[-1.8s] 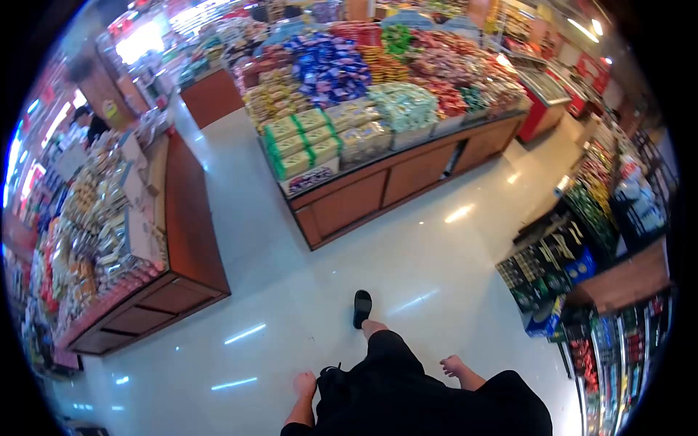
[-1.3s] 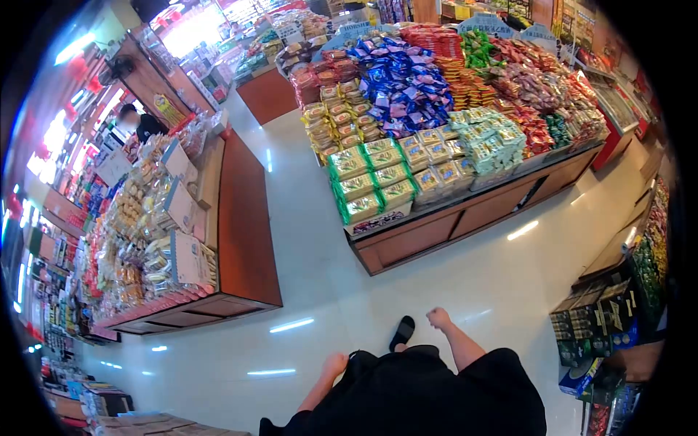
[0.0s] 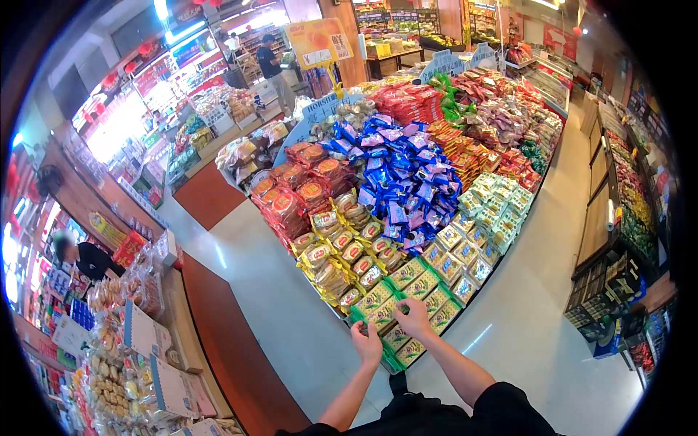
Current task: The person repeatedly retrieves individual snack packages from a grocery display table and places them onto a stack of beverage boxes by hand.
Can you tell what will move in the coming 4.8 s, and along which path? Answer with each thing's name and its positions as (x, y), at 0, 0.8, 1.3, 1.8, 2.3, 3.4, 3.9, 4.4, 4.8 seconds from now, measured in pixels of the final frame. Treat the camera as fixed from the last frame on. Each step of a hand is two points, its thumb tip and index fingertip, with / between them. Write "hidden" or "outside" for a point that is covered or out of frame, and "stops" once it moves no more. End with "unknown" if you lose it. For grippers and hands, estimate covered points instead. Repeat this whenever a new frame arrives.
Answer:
green and yellow cracker packet: (384, 315) (498, 424) outside hidden hidden hidden hidden hidden hidden
left hand: (372, 323)/(363, 323) (493, 426)/(493, 418) outside unknown
right hand: (395, 312)/(400, 306) (508, 427)/(509, 422) outside unknown

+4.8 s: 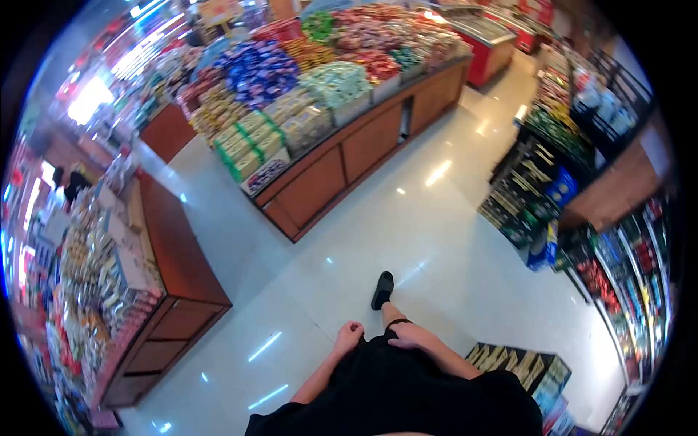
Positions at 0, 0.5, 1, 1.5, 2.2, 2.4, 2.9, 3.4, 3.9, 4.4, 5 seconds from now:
green and yellow cracker packet: hidden (262, 133) (262, 133) (259, 131) (254, 119) (272, 121) (387, 212) (399, 351) outside outside outside
left hand: (363, 327)/(360, 327) (342, 265)/(338, 268) (298, 213)/(295, 217) (248, 129)/(243, 129) (248, 121)/(241, 123) (258, 120)/(258, 120) (372, 199)/(382, 195) (399, 343)/(411, 350) outside outside outside
right hand: (389, 343)/(394, 333) (352, 250)/(356, 245) (321, 195)/(324, 191) (264, 124)/(269, 118) (259, 112)/(265, 109) (279, 120)/(286, 118) (393, 229)/(401, 232) (389, 353)/(389, 353) outside outside outside

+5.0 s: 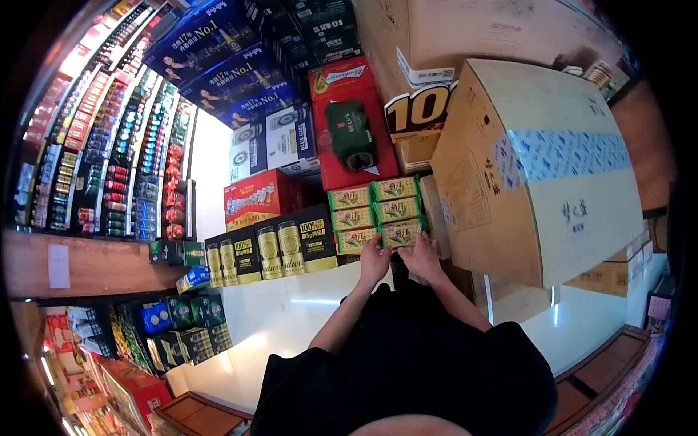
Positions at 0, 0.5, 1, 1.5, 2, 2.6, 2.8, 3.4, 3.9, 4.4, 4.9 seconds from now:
green and yellow cracker packet: hidden hidden hidden hidden outside outside outside outside outside outside (299, 412)
left hand: (390, 247)/(378, 234) (381, 262)/(373, 248) (318, 385)/(316, 379) outside outside outside outside outside outside outside (294, 416)/(284, 414)
right hand: (399, 251)/(413, 236) (394, 256)/(406, 234) (317, 385)/(312, 372) outside outside outside outside outside outside outside (313, 407)/(314, 403)

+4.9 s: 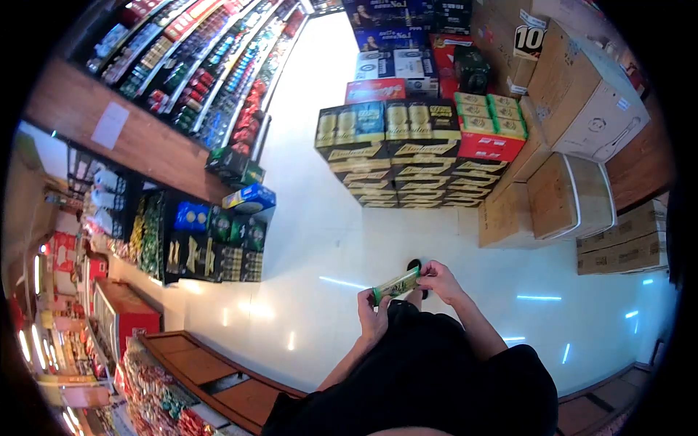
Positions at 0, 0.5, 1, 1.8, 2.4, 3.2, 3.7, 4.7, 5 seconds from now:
green and yellow cracker packet: (397, 286) (441, 203) (460, 130) (472, 101) stops
left hand: (386, 296)/(374, 290) (434, 197)/(427, 188) (459, 119)/(451, 114) (467, 92)/(456, 93) (423, 210)/(416, 217) (404, 406)/(394, 408) outside outside outside
right hand: (418, 280)/(421, 273) (459, 202)/(462, 200) (476, 129)/(475, 130) (487, 97)/(491, 98) (427, 148)/(428, 146) (403, 405)/(402, 398) outside outside outside

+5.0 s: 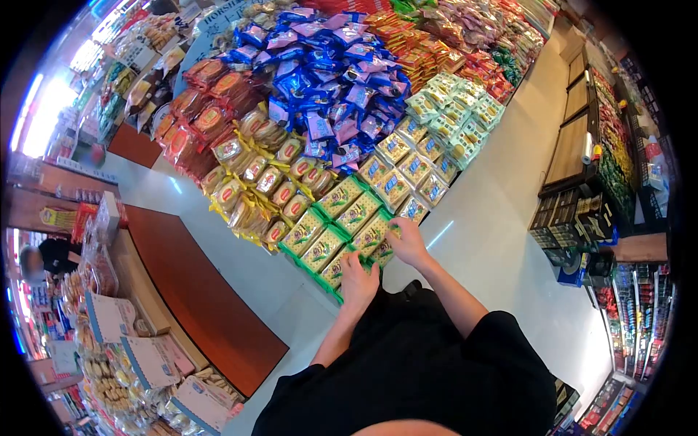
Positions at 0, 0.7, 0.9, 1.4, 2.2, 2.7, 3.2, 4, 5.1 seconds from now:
green and yellow cracker packet: (372, 234) (443, 281) (492, 321) (518, 403) outside outside stops
left hand: (375, 266)/(357, 254) (415, 288)/(408, 286) (471, 322)/(466, 314) (515, 396)/(522, 388) outside outside outside outside/(524, 435) (443, 383)/(437, 377)
right hand: (388, 233)/(392, 223) (449, 280)/(450, 274) (492, 320)/(494, 316) (510, 405)/(513, 407) outside outside outside outside (453, 383)/(453, 380)

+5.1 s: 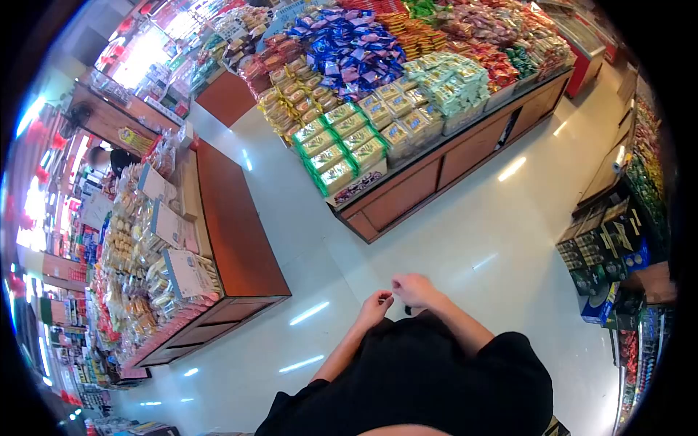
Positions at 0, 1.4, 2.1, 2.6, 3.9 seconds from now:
green and yellow cracker packet: (338, 175) (325, 153) (435, 360) outside outside
left hand: (392, 298)/(389, 294) (319, 175)/(316, 174) (428, 331)/(438, 320) (453, 413)/(464, 410) outside
right hand: (397, 288)/(398, 287) (344, 166)/(352, 162) (438, 365)/(447, 364) outside outside

